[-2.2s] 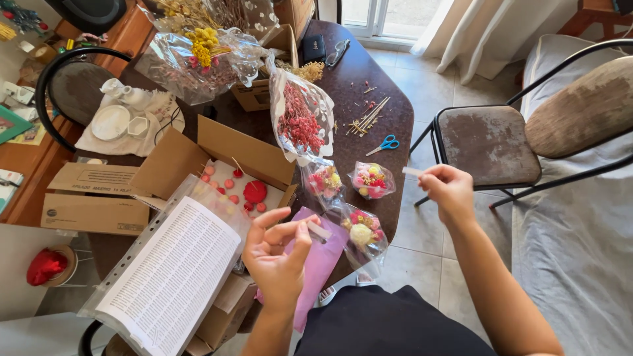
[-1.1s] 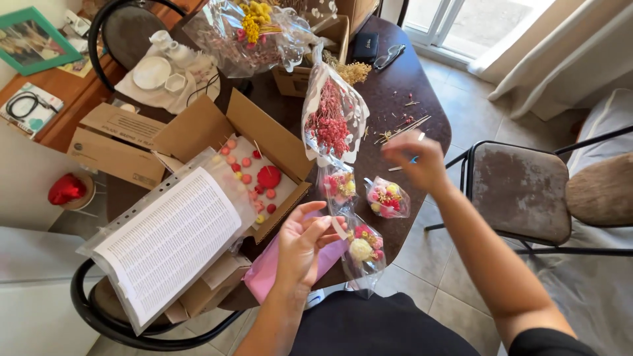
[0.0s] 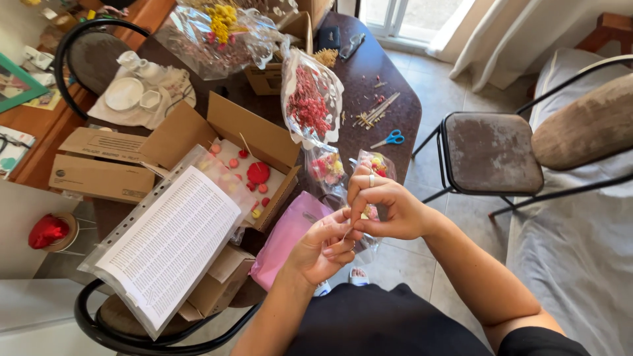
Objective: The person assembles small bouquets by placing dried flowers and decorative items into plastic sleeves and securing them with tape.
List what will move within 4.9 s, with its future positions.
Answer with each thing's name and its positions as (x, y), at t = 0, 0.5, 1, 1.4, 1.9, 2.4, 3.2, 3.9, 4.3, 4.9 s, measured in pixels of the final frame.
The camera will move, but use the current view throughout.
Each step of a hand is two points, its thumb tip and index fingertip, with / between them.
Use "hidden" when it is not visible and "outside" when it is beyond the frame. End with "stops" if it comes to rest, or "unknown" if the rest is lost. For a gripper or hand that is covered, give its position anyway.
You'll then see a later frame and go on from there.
small white adhesive label strip: (349, 228) (426, 214) (422, 228) (402, 225) (388, 233) (379, 246) (388, 246) (376, 243) stops
left hand: (348, 226)/(350, 214) (335, 233)/(334, 231) (341, 267)/(347, 251) (382, 258)/(377, 259) (379, 236)/(383, 243) (374, 253)/(372, 260) (389, 249)/(387, 252) (376, 252)/(368, 243) (377, 251)/(366, 244) (374, 252)/(369, 258)
right hand: (351, 226)/(353, 225) (432, 218)/(431, 220) (426, 232)/(427, 233) (405, 220)/(409, 220) (390, 230)/(391, 223) (383, 244)/(383, 238) (391, 242)/(390, 240) (379, 237)/(379, 235) stops

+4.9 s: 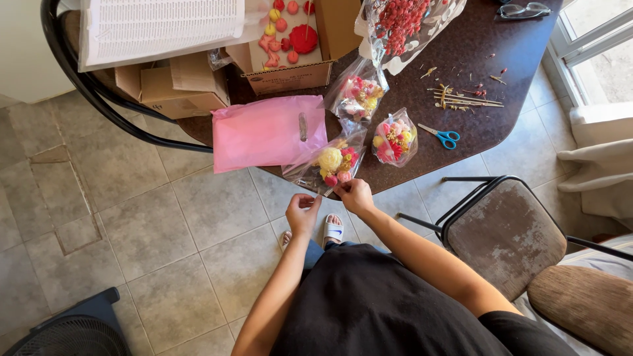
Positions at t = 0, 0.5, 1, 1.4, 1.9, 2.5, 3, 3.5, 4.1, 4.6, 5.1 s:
printed label sheet in plastic sleeve: (163, 23) (163, 23) (163, 23) (163, 23) (163, 23) (163, 23) (163, 23) (163, 23) (187, 33) (204, 39) (220, 60)
left hand: (320, 197)/(312, 196) (326, 192)/(319, 196) (326, 191)/(318, 195) (328, 192)/(320, 195) (328, 193)/(319, 197) (297, 196)/(290, 188) (212, 180)/(218, 175) (150, 76)/(154, 85) (105, 18)/(113, 14) stops
right hand: (335, 190)/(339, 191) (335, 190)/(338, 191) (337, 189)/(341, 188) (345, 207)/(330, 190) (348, 199)/(333, 190) (390, 179)/(399, 167) (461, 127)/(470, 115) (294, 30)/(288, 45) outside (80, 16)/(86, 5) (174, 14)/(176, 13)

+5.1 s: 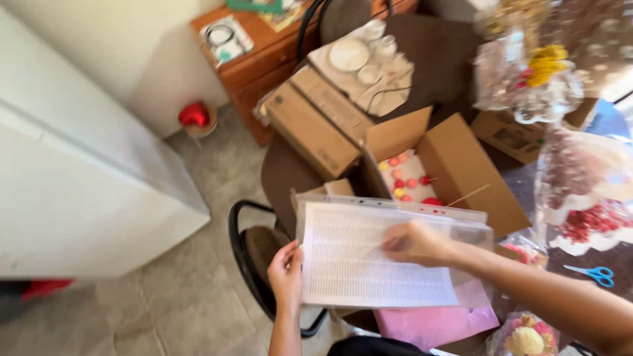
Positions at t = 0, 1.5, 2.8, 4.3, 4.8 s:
left hand: (299, 250)/(296, 242) outside outside outside outside
right hand: (388, 255)/(390, 253) outside outside outside outside

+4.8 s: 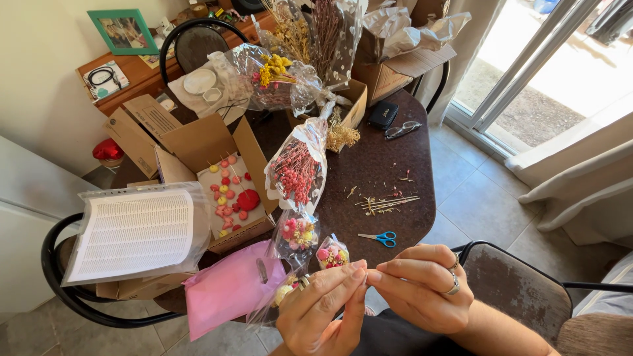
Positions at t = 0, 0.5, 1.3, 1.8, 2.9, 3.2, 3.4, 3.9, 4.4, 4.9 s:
small white adhesive label strip: (366, 275) (368, 278) (373, 288) (368, 288) (313, 260) (340, 242) (352, 249) (355, 233) (332, 217) (375, 211)
small white backing paper scrap: hidden hidden hidden hidden (373, 213) (355, 205) stops
left hand: (365, 276)/(363, 268) (364, 282)/(363, 273) (363, 289)/(370, 288) (373, 295)/(366, 282) (315, 269)/(302, 260) (346, 252)/(335, 241) (351, 250)/(345, 239) (353, 256)/(338, 246) (357, 294)/(326, 280) (349, 270)/(322, 262)
right hand: (374, 273)/(376, 272) (372, 276)/(376, 273) (380, 290)/(377, 285) (375, 287)/(376, 283) (373, 213)/(371, 205) (359, 253)/(355, 249) (355, 252)/(357, 251) (365, 229)/(367, 232) (348, 237)/(336, 221) (380, 243)/(376, 215)

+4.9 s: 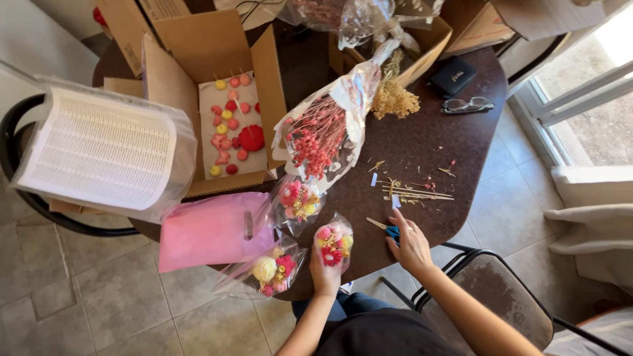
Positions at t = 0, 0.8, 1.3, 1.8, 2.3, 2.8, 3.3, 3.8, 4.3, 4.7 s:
small wrapped bouquet with red center: (333, 243) (396, 224) stops
small white adhesive label strip: (396, 201) (459, 195) (420, 196) (389, 197) (363, 197) (332, 209) (310, 227) (313, 224) (304, 213) (302, 210)
left hand: (343, 253)/(317, 236) (390, 234)/(374, 210) (269, 232)/(255, 215) (274, 212)/(274, 204) (290, 231)/(287, 215) (298, 206)/(301, 208) (301, 213)/(291, 211) (299, 215)/(305, 208) (297, 214)/(300, 204) (294, 210)/(292, 204)
right hand: (388, 237)/(396, 208) (424, 228)/(450, 206) (337, 192)/(351, 167) (341, 184)/(353, 161) (337, 221)/(361, 201) (316, 235)/(331, 214) (312, 241)/(315, 229) (317, 224)/(320, 223) (309, 214)/(311, 212) (308, 212)/(310, 211)

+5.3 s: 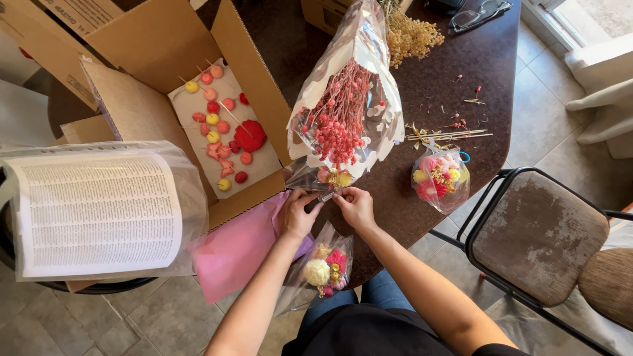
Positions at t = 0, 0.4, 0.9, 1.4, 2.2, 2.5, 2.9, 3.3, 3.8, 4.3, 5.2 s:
small wrapped bouquet with red center: (440, 178) (440, 178) (440, 178) (440, 178) (440, 178) (440, 178) (440, 178) (440, 178) (440, 178) (440, 178) (390, 203)
small wrapped pink and yellow bouquet: (331, 179) (333, 177) (333, 178) (332, 178) (332, 179) (331, 176) (336, 178) (332, 177) (311, 192) (319, 196) (319, 196)
left hand: (323, 205)/(318, 195) (319, 208)/(323, 201) (316, 218)/(324, 200) (319, 218)/(325, 208) (315, 219)/(325, 206) (311, 220)/(324, 200) (313, 204)/(301, 189) (314, 204)/(312, 198) (305, 234)/(302, 229) (460, 247)/(458, 215) (369, 225)/(365, 228)
right hand: (335, 196)/(337, 193) (335, 194)/(338, 193) (334, 194)/(338, 194) (335, 196)/(336, 194) (340, 199)/(338, 197) (348, 207)/(336, 194) (368, 203)/(366, 195) (360, 185)/(366, 162) (388, 236)/(380, 221) (494, 166)/(468, 174) (431, 205)/(435, 200)

